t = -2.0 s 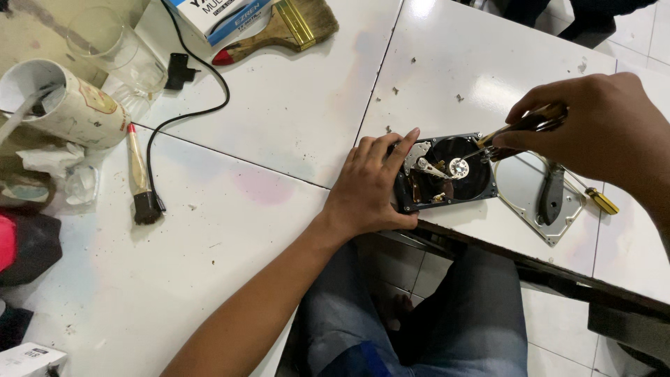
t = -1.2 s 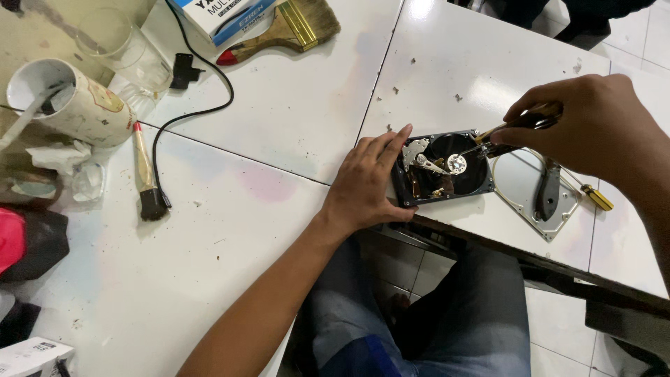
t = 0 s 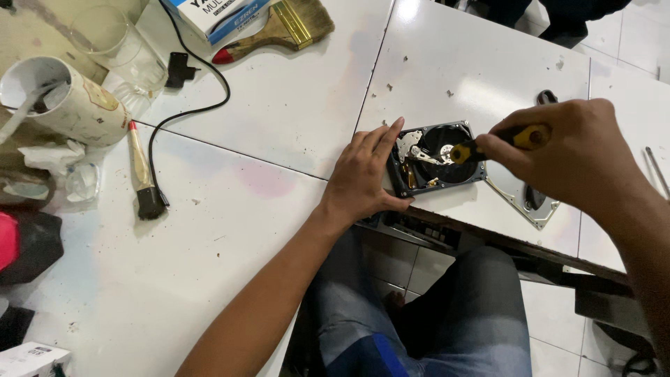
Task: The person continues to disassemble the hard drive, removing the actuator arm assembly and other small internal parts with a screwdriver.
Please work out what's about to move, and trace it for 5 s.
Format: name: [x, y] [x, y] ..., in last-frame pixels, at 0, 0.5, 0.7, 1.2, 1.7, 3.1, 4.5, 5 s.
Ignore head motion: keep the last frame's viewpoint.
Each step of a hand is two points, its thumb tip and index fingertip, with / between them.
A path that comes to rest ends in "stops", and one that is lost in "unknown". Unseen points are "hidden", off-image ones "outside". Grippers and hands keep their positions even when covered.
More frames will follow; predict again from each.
yellow and black folding screwdriver set: [500, 143] [470, 158] [468, 158] [464, 158] [463, 157] [442, 153] [442, 140] [444, 147]
right hand: [484, 145]/[496, 142] [456, 162]/[463, 157] [453, 162]/[460, 157] [451, 162]/[458, 157] [451, 161]/[456, 158] [474, 161]/[431, 143] [429, 147]/[446, 148] [431, 140]/[442, 111]

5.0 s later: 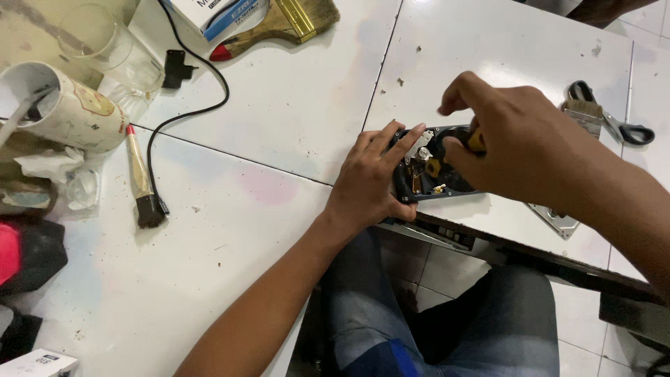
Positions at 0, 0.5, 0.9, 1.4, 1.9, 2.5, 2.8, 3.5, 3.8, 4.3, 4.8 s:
yellow and black folding screwdriver set: [459, 153] [456, 154] [448, 153] [451, 153] [455, 164] [473, 156] [480, 156] [464, 154] [472, 159] stops
right hand: [443, 146]/[456, 113] [426, 175]/[464, 162] [436, 139]/[448, 113] [469, 135]/[475, 132] [457, 189]/[450, 149] [460, 157]/[463, 158] [470, 174]/[461, 153] [451, 150]/[459, 145] [457, 158]/[461, 154] stops

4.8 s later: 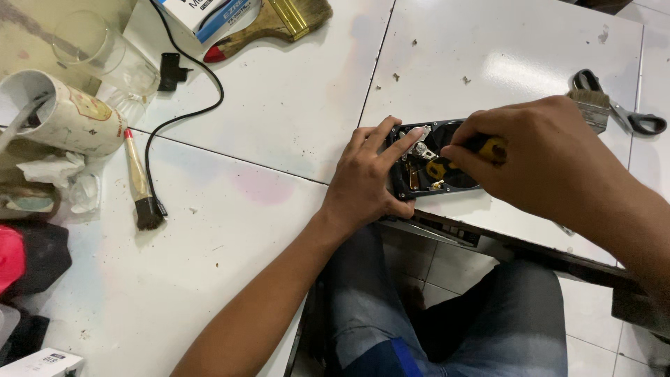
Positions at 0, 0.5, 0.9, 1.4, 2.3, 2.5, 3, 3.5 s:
yellow and black folding screwdriver set: [467, 156] [470, 157] [469, 158] [471, 157] [466, 147] [453, 139] [444, 148] [454, 142]
right hand: [452, 157]/[456, 152] [453, 157]/[459, 153] [451, 159]/[458, 155] [452, 158]/[460, 152] [449, 179]/[459, 130] [443, 131]/[461, 135] [425, 155]/[423, 116] [439, 157]/[452, 133]

